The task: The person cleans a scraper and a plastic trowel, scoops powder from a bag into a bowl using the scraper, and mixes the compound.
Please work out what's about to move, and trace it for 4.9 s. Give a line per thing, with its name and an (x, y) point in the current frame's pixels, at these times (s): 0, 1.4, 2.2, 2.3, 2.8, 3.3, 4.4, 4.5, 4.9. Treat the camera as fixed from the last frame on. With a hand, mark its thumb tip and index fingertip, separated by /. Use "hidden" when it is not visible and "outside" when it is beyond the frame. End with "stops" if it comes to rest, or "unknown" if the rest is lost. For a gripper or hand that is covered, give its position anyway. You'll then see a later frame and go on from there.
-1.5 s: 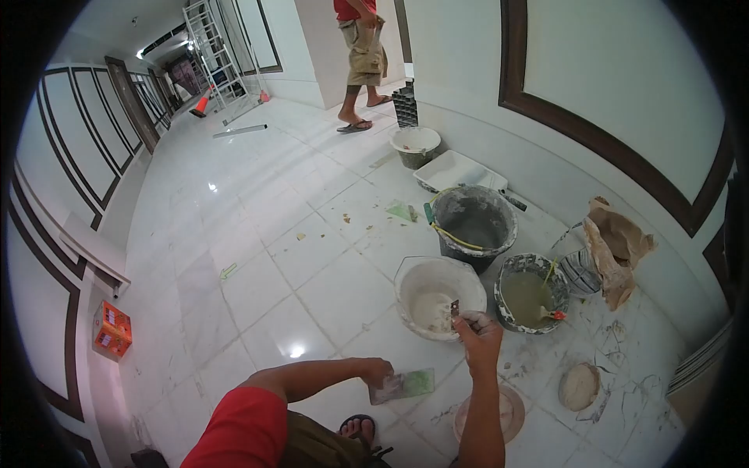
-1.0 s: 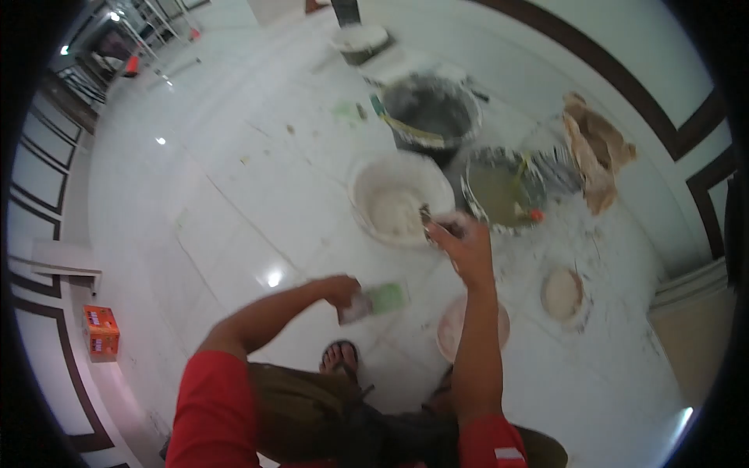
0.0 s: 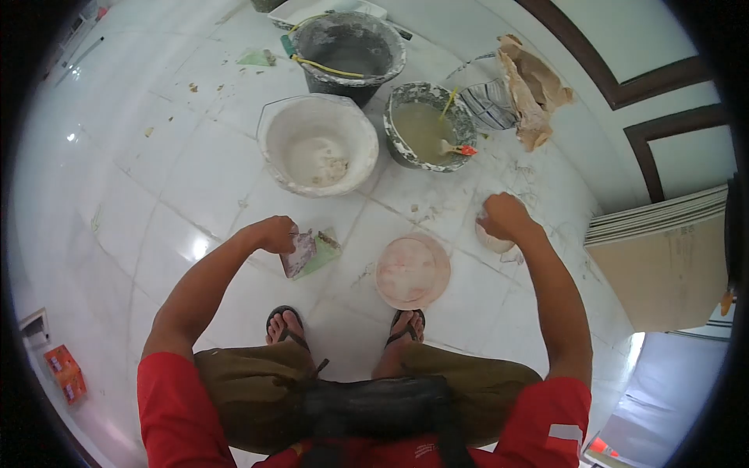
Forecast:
plaster-stained purple scraper: (298, 253) (464, 226) (385, 233) (385, 233) (467, 218) (481, 245) (458, 255) (453, 256) (445, 231)
pink plastic bowl: (412, 271) (412, 271) (412, 271) (412, 271) (412, 271) (414, 270) (405, 233) (406, 236) (418, 237)
left hand: (288, 248)/(288, 239) (376, 244)/(366, 256) (368, 248)/(365, 245) (364, 243)/(363, 245) (318, 252)/(307, 254) (381, 299)/(369, 296) (405, 228)/(403, 206) (411, 223)/(412, 203) (445, 218)/(434, 198)
right hand: (480, 223)/(490, 214) (482, 236)/(479, 233) (420, 244)/(398, 231) (420, 245)/(399, 233) (482, 231)/(480, 221) (494, 253)/(496, 249) (468, 264)/(467, 256) (459, 265)/(458, 255) (451, 248)/(450, 232)

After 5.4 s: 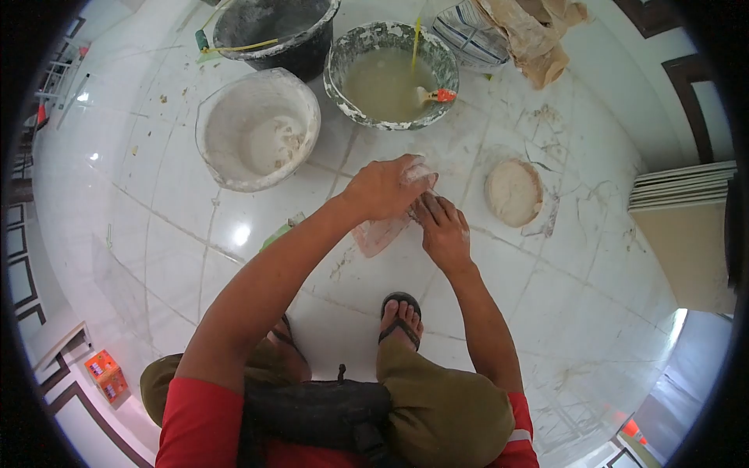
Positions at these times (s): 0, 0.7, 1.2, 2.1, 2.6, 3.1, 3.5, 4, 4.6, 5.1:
plaster-stained purple scraper: (418, 211) (416, 212) (408, 222) (387, 246) (399, 237) (411, 230) (403, 230) (387, 245) (376, 264) (406, 232)
left hand: (430, 184)/(415, 162) (429, 180)/(417, 160) (429, 185)/(414, 165) (418, 192)/(411, 169) (411, 193)/(407, 170) (413, 191)/(405, 167) (403, 192)/(401, 172) (392, 194)/(389, 174) (389, 198)/(387, 173) (409, 200)/(407, 176)
right hand: (429, 224)/(417, 201) (428, 227)/(417, 200) (422, 235)/(411, 207) (395, 257)/(382, 233) (412, 247)/(403, 221) (416, 234)/(412, 218) (411, 236)/(402, 214) (388, 254)/(384, 238) (378, 262)/(383, 261) (419, 241)/(404, 217)

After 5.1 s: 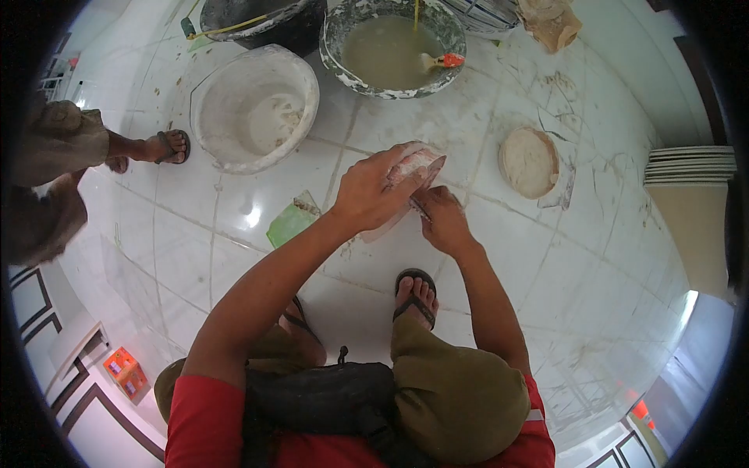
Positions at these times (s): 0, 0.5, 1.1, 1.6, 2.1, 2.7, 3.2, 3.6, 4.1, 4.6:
plaster-stained purple scraper: (418, 206) (426, 199) (406, 217) (387, 238) (406, 236) (418, 234) (452, 188) (415, 182) (378, 226) (405, 206)
pink plastic bowl: (405, 187) (401, 185) (398, 184) (403, 180) (402, 195) (405, 191) (403, 173) (393, 173) (387, 174) (381, 189)
left hand: (419, 172)/(416, 147) (417, 169)/(414, 145) (413, 166)/(410, 142) (408, 170)/(404, 140) (428, 192)/(429, 166) (401, 180)/(389, 151) (375, 186)/(361, 165) (364, 207)/(352, 164) (356, 211)/(350, 178) (344, 234)/(348, 189)
right hand: (432, 215)/(415, 190) (438, 210)/(423, 184) (421, 224)/(404, 199) (393, 242)/(398, 232) (403, 235)/(399, 221) (420, 230)/(421, 214) (456, 195)/(448, 174) (429, 197)/(415, 172) (376, 225)/(380, 219) (416, 217)/(407, 192)

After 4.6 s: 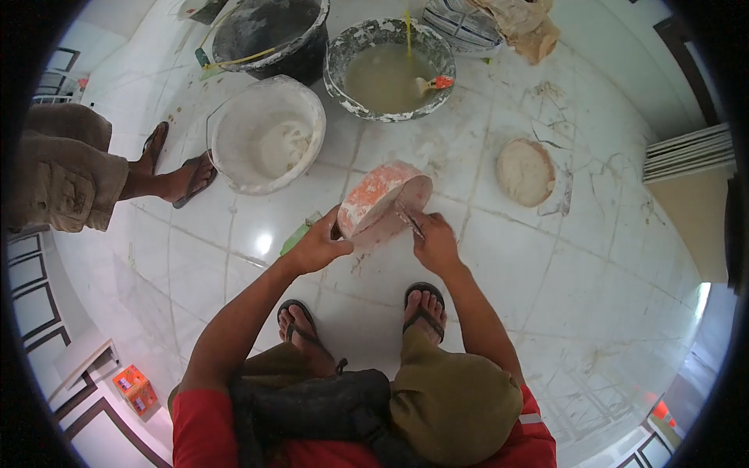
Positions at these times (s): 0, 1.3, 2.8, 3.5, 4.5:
plaster-stained purple scraper: (410, 221) (423, 218) (384, 207) (379, 217) (373, 200)
small metal blade: (310, 222) (310, 222) (310, 222) (312, 231) (334, 214)
pink plastic bowl: (385, 205) (398, 195) (405, 254) stops
left hand: (353, 248)/(355, 207) (377, 232)/(368, 202) (303, 245)/(303, 233) (306, 238)/(310, 217) (315, 257)/(288, 230)
right hand: (420, 231)/(411, 208) (435, 233)/(417, 209) (390, 208)/(403, 191) (383, 214)/(385, 204) (379, 198)/(375, 189)

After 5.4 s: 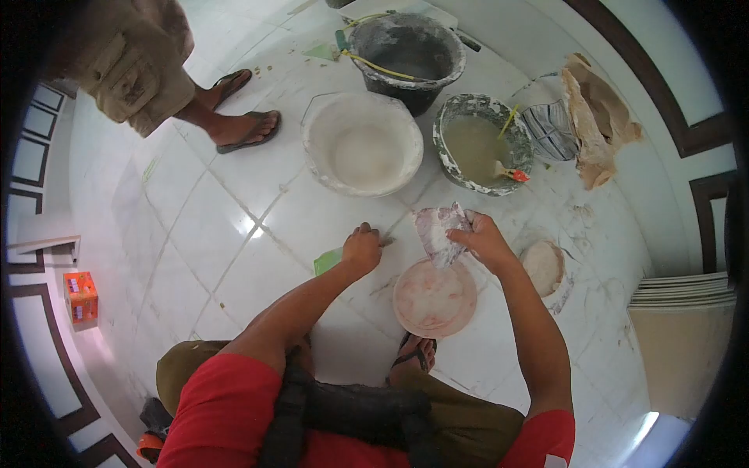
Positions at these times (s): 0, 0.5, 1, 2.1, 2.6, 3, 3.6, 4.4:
plaster-stained purple scraper: (442, 234) (449, 183) (416, 180) (417, 188) (406, 200) (429, 190) (383, 180) (403, 163)
small metal blade: (385, 242) (400, 229) (373, 188) (384, 180) (359, 169) (347, 164) stops
left hand: (380, 249)/(373, 241) (394, 239)/(391, 232) (372, 200)/(371, 189) (373, 195)/(372, 188) (351, 176)/(349, 171) (346, 167)/(340, 167) (336, 165)/(346, 167) (329, 167)/(339, 169)
right hand: (450, 234)/(449, 225) (455, 184)/(453, 170) (422, 178)/(420, 166) (423, 183)/(418, 171) (414, 196)/(410, 185) (434, 188)/(434, 173) (394, 192)/(398, 174) (409, 172)/(420, 158)

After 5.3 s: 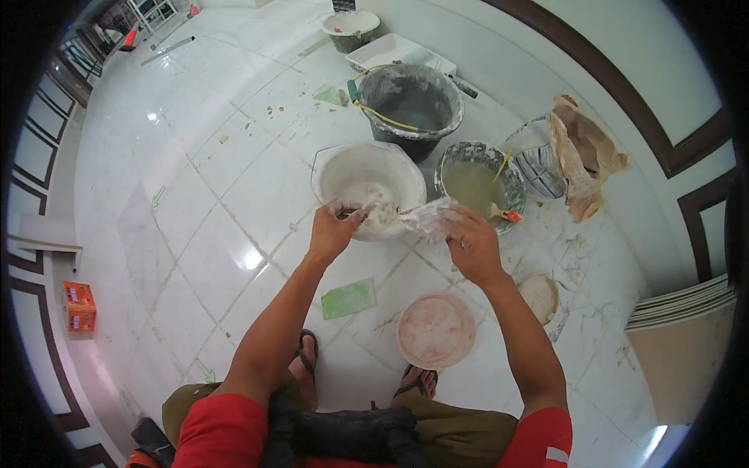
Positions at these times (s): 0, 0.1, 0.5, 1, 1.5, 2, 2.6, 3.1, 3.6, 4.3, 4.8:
plaster-stained purple scraper: (429, 219) (427, 223) (438, 226) (435, 239) (437, 251) (437, 249) (447, 227) (436, 233) (435, 244) (448, 227) (437, 239)
small metal blade: (364, 209) (362, 209) (392, 239) (396, 287) stops
left hand: (361, 212)/(359, 211) (362, 211)/(361, 209) (389, 249)/(390, 243) (401, 266)/(401, 262) (396, 256)/(398, 265) (389, 268)/(387, 271) (383, 189)/(395, 205) (412, 203)/(411, 200) (408, 215)/(400, 225) (418, 226)/(415, 233) (411, 224)/(407, 229)
right hand: (445, 238)/(440, 223) (448, 240)/(432, 229) (458, 247)/(442, 237) (455, 259)/(443, 251) (457, 267)/(445, 260) (455, 266)/(443, 257) (458, 231)/(455, 226) (451, 234)/(447, 228) (449, 243)/(444, 234) (461, 229)/(457, 223) (452, 242)/(446, 234)

